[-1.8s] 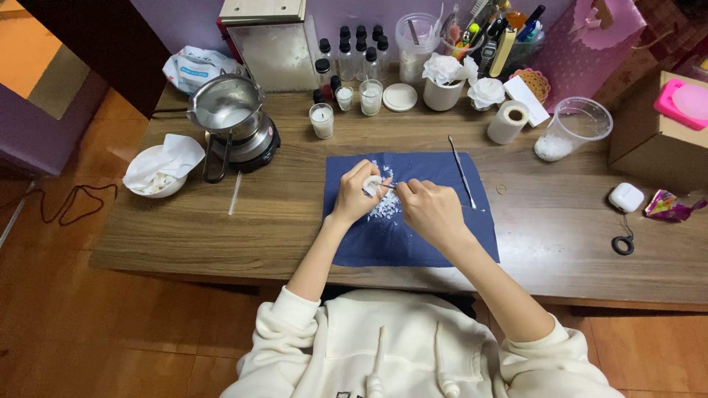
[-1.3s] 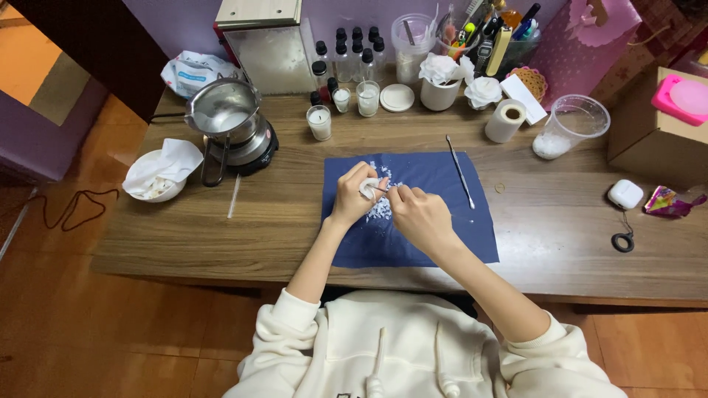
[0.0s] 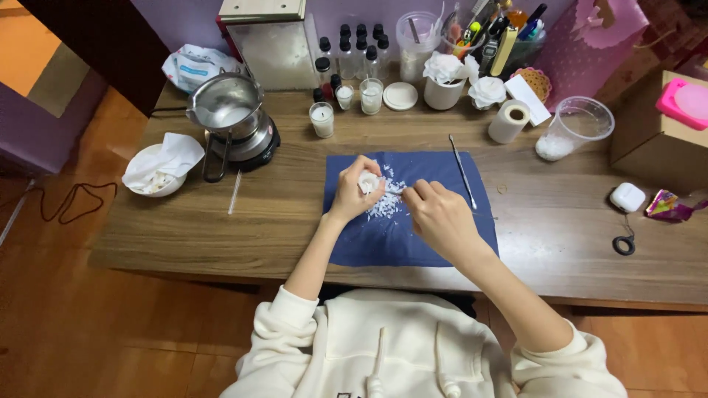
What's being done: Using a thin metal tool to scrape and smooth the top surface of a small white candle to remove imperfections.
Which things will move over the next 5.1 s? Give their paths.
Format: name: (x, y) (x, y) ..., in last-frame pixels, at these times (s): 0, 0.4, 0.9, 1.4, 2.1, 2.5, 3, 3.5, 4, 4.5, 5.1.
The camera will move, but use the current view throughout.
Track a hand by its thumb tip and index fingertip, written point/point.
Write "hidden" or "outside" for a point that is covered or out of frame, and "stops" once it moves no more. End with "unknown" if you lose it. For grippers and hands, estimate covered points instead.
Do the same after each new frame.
small white candle: (368, 182) (372, 189) (376, 191) (372, 191) (369, 193) (369, 194) (367, 193) (362, 190) (366, 194) (373, 196) (372, 198)
thin metal scraping tool: (442, 205) (427, 205) (416, 202) (416, 193) (422, 186) (427, 190) (426, 189) (427, 193) (435, 193) (447, 191) (428, 210)
left hand: (383, 181)/(375, 175) (384, 182)/(375, 188) (384, 187)/(376, 189) (381, 188)/(375, 190) (387, 188)/(374, 194) (388, 190)/(376, 195) (386, 190)/(375, 196) (385, 189)/(373, 192) (393, 187)/(386, 188) (393, 190)/(393, 188) (387, 184)/(379, 194)
right hand: (417, 200)/(414, 200) (417, 203)/(408, 200) (403, 199)/(398, 201) (402, 189)/(397, 193) (406, 192)/(403, 194) (409, 196)/(407, 199) (412, 191)/(408, 199) (405, 189)/(404, 195) (418, 189)/(417, 189) (431, 186)/(429, 188) (412, 208)/(405, 204)

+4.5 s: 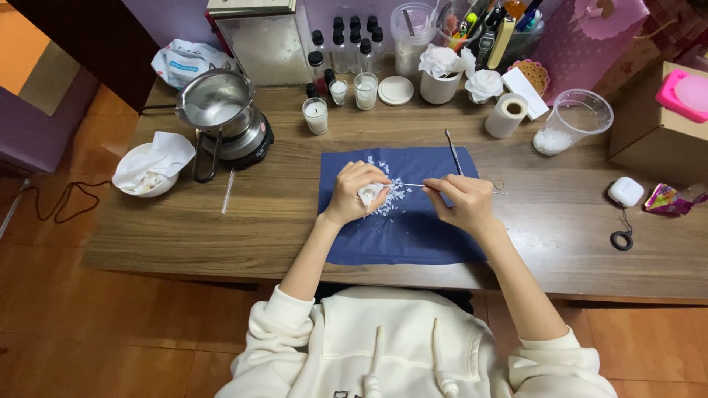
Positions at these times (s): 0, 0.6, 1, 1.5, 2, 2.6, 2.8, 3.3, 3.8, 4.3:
thin metal scraping tool: (445, 188) (425, 208) (418, 208) (412, 204) (418, 202) (422, 215) (424, 215) (419, 213) (418, 201) (424, 195)
left hand: (390, 187)/(389, 186) (384, 181)/(375, 191) (381, 177)/(375, 189) (378, 179)/(369, 190) (389, 203)/(373, 205) (392, 196)/(382, 202) (379, 179)/(369, 191) (386, 184)/(375, 194) (385, 183)/(368, 196) (388, 191)/(371, 201)
right hand: (428, 183)/(426, 185) (409, 205)/(402, 201) (404, 213)/(399, 206) (399, 207)/(389, 199) (404, 203)/(394, 206) (406, 209)/(400, 209) (415, 213)/(404, 207) (403, 205)/(396, 200) (403, 202)/(394, 197) (396, 194)/(395, 197)

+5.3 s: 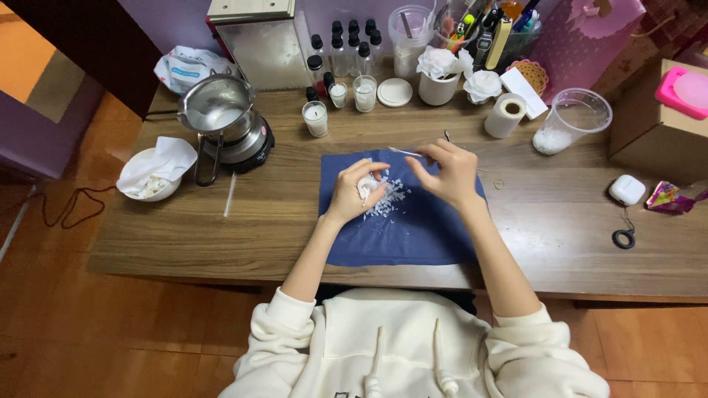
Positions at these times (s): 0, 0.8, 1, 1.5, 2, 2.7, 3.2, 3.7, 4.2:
small white candle: (367, 186) (379, 170) (371, 166) (363, 176) (362, 183) (365, 185) (351, 179) (353, 181) (359, 187)
thin metal scraping tool: (435, 161) (418, 186) (424, 181) (426, 186) (426, 199) (413, 207) (405, 201) (428, 191) (440, 189)
left hand: (385, 183)/(389, 168) (388, 184)/(382, 158) (376, 175)/(369, 146) (378, 179)/(365, 169) (381, 176)/(371, 181) (382, 175)/(371, 181) (370, 163)/(360, 176) (377, 169)/(370, 167) (381, 177)/(381, 179)
right hand: (408, 156)/(414, 155) (388, 182)/(388, 172) (387, 181)/(393, 163) (399, 176)/(400, 178) (402, 192)/(400, 194) (401, 201)/(387, 194) (393, 191)/(375, 185) (404, 180)/(400, 176) (419, 181)/(414, 179)

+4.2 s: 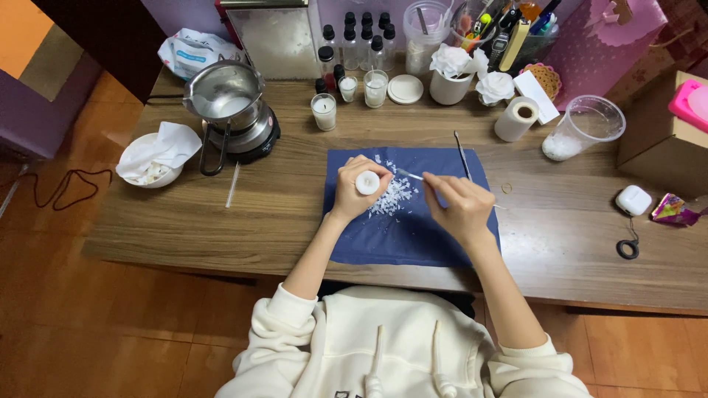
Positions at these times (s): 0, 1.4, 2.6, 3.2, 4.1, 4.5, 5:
small white candle: (367, 182) (374, 189) (365, 179) (368, 174) (376, 188) (383, 195) (378, 189)
thin metal scraping tool: (449, 189) (428, 205) (430, 203) (450, 194) (434, 215) (423, 226) (421, 217)
left hand: (390, 174)/(390, 176) (394, 178)/(379, 186) (386, 164)/(369, 172) (395, 173)/(391, 164) (393, 177)/(381, 185) (392, 184)/(386, 189) (387, 178)/(381, 184)
right hand: (429, 179)/(424, 177) (411, 204)/(404, 199) (406, 189)/(402, 193) (425, 179)/(423, 181) (429, 213)/(408, 195) (414, 216)/(411, 213) (408, 207)/(405, 202)

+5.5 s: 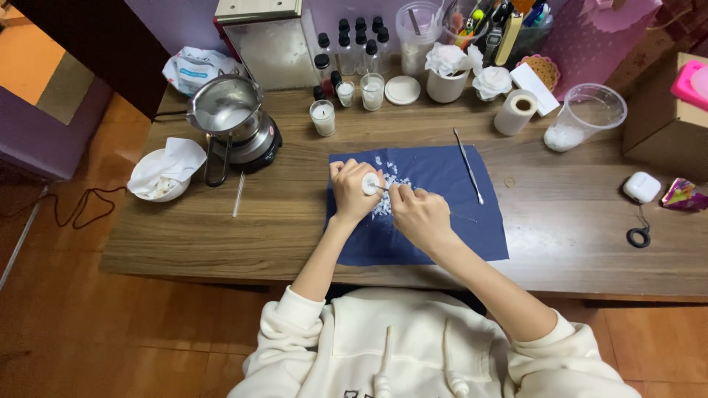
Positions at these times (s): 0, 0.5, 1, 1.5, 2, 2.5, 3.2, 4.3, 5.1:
small white candle: (371, 184) (368, 183) (365, 185) (356, 184) (361, 186) (358, 183) (369, 186) (388, 192) (388, 186)
thin metal scraping tool: (424, 203) (426, 200) (425, 198) (433, 180) (435, 185) (443, 183) (434, 198) (432, 205) (430, 216)
left hand: (381, 172)/(374, 182) (379, 170)/(372, 181) (384, 172)/(374, 185) (382, 168)/(368, 183) (389, 172)/(372, 187) (379, 167)/(368, 181) (388, 174)/(374, 184) (399, 184)/(389, 187) (395, 168)/(385, 177)
right hand: (409, 206)/(402, 202) (411, 206)/(402, 197) (412, 195)/(393, 190) (414, 173)/(409, 170) (414, 177)/(413, 177) (425, 173)/(420, 173) (417, 195)/(403, 187) (419, 202)/(412, 195) (418, 212)/(413, 202)

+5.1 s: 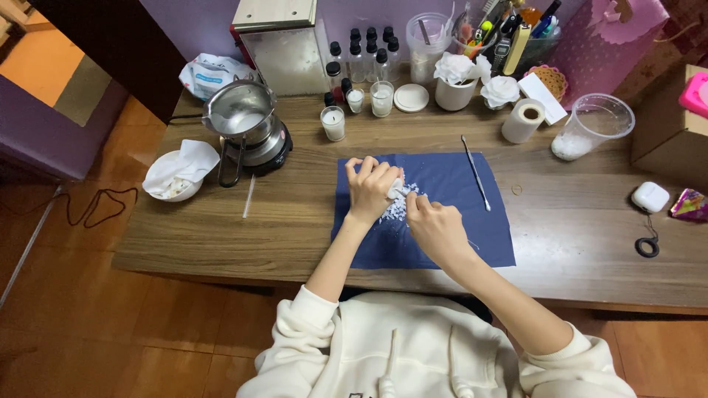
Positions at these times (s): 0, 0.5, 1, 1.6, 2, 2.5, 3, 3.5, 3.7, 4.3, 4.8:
small white candle: (395, 189) (394, 190) (374, 174) (377, 186) (380, 190) (386, 193) (397, 186) (376, 182) (370, 183) (378, 185) (364, 184)
thin metal scraping tool: (437, 220) (437, 220) (442, 221) (451, 212) (441, 211) (408, 194) (424, 192) (458, 175) (436, 174) (447, 174) (451, 169)
left hand: (402, 171)/(393, 180) (400, 173)/(392, 183) (364, 156)/(367, 167) (395, 178)/(381, 179) (396, 178)/(385, 184) (394, 183)/(391, 184) (402, 186)/(396, 178) (394, 176)/(388, 175) (395, 177)/(392, 173) (405, 190)/(406, 181) (379, 189)/(370, 169)
right hand: (424, 216)/(419, 206) (428, 220)/(418, 203) (424, 219)/(416, 216) (427, 202)/(424, 203) (421, 202)/(415, 200) (395, 199)/(397, 196) (404, 189)/(407, 186) (441, 171)/(441, 171) (423, 172)/(424, 172) (431, 166)/(433, 168) (431, 167)/(432, 171)

